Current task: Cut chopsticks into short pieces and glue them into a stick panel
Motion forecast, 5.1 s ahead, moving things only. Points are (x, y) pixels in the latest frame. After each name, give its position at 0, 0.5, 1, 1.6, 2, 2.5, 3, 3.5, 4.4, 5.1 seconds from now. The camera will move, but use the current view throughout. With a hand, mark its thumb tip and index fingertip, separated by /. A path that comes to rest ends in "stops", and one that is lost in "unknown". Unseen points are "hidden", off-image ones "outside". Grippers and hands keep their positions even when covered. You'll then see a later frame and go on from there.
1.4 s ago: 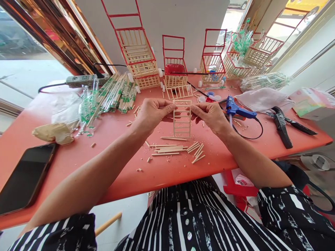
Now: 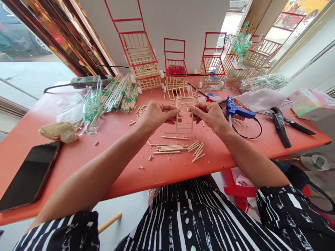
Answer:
ladder-like stick panel: (185, 115) (183, 111) (178, 114) (170, 118) (173, 120) stops
short wooden stick: (174, 137) (174, 137) (174, 137) (174, 137) (174, 137) (174, 137) (174, 137) (176, 132) (178, 122) (187, 107)
left hand: (188, 110)/(181, 113) (186, 103)/(179, 110) (179, 117)/(174, 118) (167, 118)/(166, 120) (170, 118)/(170, 118) (169, 115)/(170, 116) (165, 132)/(168, 135) (169, 135)/(170, 142) (174, 119)/(174, 116) (153, 106)/(153, 107)
right hand: (186, 107)/(191, 115) (184, 110)/(189, 118) (181, 114)/(186, 123) (183, 122)/(185, 131) (184, 118)/(194, 130) (265, 60)/(258, 84) (202, 99)/(204, 114) (174, 138)/(177, 140) (172, 120)/(178, 129) (189, 105)/(187, 110)

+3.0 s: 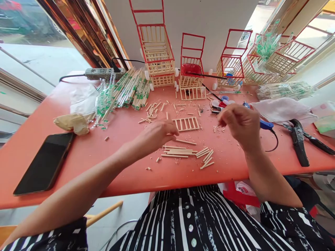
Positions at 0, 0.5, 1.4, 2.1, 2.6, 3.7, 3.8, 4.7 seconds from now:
short wooden stick: (185, 142) (187, 136) (190, 127) (200, 111) (200, 114) (200, 115) (200, 115) (198, 123)
left hand: (175, 135)/(177, 138) (179, 140)/(180, 147) (187, 124)/(186, 121) (166, 107)/(166, 108) (166, 107)/(167, 108) (165, 107)/(165, 108) (165, 106)/(165, 108) (174, 140)/(174, 145)
right hand: (222, 108)/(220, 123) (184, 143)/(187, 145) (184, 126)/(189, 134) (204, 110)/(200, 115) (204, 114)/(200, 119) (203, 115)/(200, 121) (203, 115)/(200, 121) (194, 123)/(194, 128)

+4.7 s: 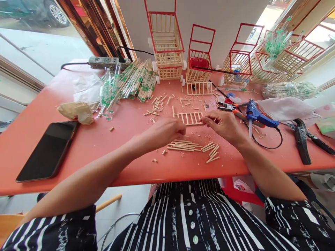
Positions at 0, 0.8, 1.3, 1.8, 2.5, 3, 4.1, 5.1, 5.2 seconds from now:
short wooden stick: (204, 118) (202, 113) (192, 121) (191, 123) (195, 127) (202, 132) (197, 130) (205, 123) (206, 123)
short wooden stick: hidden (184, 124) (187, 128) (189, 127) (197, 127) (204, 132) (199, 130) (207, 124) (207, 124)
left hand: (181, 133)/(181, 138) (188, 124)/(186, 124) (199, 124)/(195, 123) (199, 123)/(196, 121) (207, 124)/(200, 125) (214, 127)/(208, 129) (203, 135)/(200, 135) (211, 138)/(205, 132) (211, 136)/(205, 132)
right hand: (201, 118)/(200, 123) (202, 115)/(197, 116) (198, 119)/(190, 111) (196, 121)/(186, 112) (198, 119)/(191, 115) (204, 114)/(204, 119) (194, 124)/(197, 127) (204, 115)/(208, 119) (204, 115)/(207, 119)

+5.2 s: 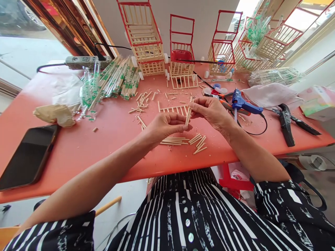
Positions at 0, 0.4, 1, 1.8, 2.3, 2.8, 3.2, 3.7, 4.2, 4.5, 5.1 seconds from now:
short wooden stick: (188, 113) (184, 115) (181, 115) (184, 118) (183, 118) (183, 114) (189, 110) (189, 112) (188, 112) (186, 113) (176, 109)
short wooden stick: (190, 114) (185, 116) (183, 116) (186, 118) (184, 119) (184, 116) (193, 114) (192, 115) (191, 116) (189, 116) (186, 118)
black cutting pliers: (289, 121) (289, 121) (289, 121) (288, 122) (272, 125) (251, 129) (228, 133) (215, 123) (212, 123) stops
left hand: (194, 125)/(190, 122) (193, 115)/(189, 118) (189, 116)/(184, 119) (192, 120)/(187, 123) (190, 119)/(186, 123) (191, 117)/(184, 113) (194, 120)/(188, 117) (194, 122)/(192, 117) (193, 119)/(186, 118) (193, 116)/(183, 119) (185, 114)/(177, 115)
right hand: (184, 104)/(191, 110) (179, 108)/(186, 114) (229, 76)/(222, 78) (275, 125)/(288, 116) unknown

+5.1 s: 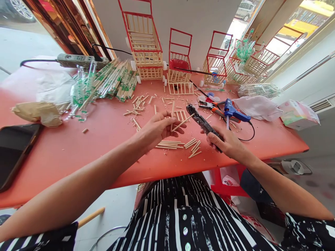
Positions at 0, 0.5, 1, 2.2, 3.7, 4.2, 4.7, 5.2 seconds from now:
short wooden stick: (173, 114) (171, 113) (175, 114) (193, 96) (196, 97) stops
short wooden stick: (183, 123) (180, 122) (184, 122) (201, 108) (203, 106) (198, 113) (196, 113) (200, 110)
black cutting pliers: (206, 126) (196, 128) (198, 127) (211, 115) stops
left hand: (182, 119)/(174, 119) (187, 121)/(181, 126) (192, 125)/(186, 126) (205, 108)/(202, 112) (212, 105)/(200, 114) (209, 106)/(205, 114) stops
right hand: (204, 133)/(205, 140) (194, 140)/(202, 137) (196, 139)/(203, 137) (208, 126)/(222, 135) (217, 124)/(210, 132) (214, 125)/(210, 131) (212, 125)/(212, 132) (211, 127)/(222, 136)

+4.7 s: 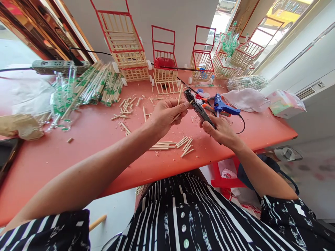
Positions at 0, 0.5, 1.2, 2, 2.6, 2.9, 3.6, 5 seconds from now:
short wooden stick: (180, 95) (181, 96) (187, 105) (187, 121) (194, 108) (193, 109) (194, 113) (190, 107)
short wooden stick: (183, 110) (187, 107) (182, 124) (186, 124) (195, 109) (195, 110) (196, 114) (191, 108)
black cutting pliers: (200, 111) (200, 112) (204, 90) (202, 84) (215, 79) (213, 81) (212, 84) (213, 109)
left hand: (196, 102)/(192, 111) (197, 103)/(192, 111) (199, 110)/(193, 121) (201, 115)/(197, 125) (192, 121)/(191, 123) (192, 123)/(189, 126) (190, 126)/(188, 126) (196, 116)/(190, 120)
right hand: (200, 121)/(203, 128) (199, 124)/(212, 131) (187, 111)/(195, 115) (186, 105)/(194, 112) (198, 96)/(200, 102) (198, 99)/(199, 103) (195, 102)/(199, 106) (215, 112)/(205, 123)

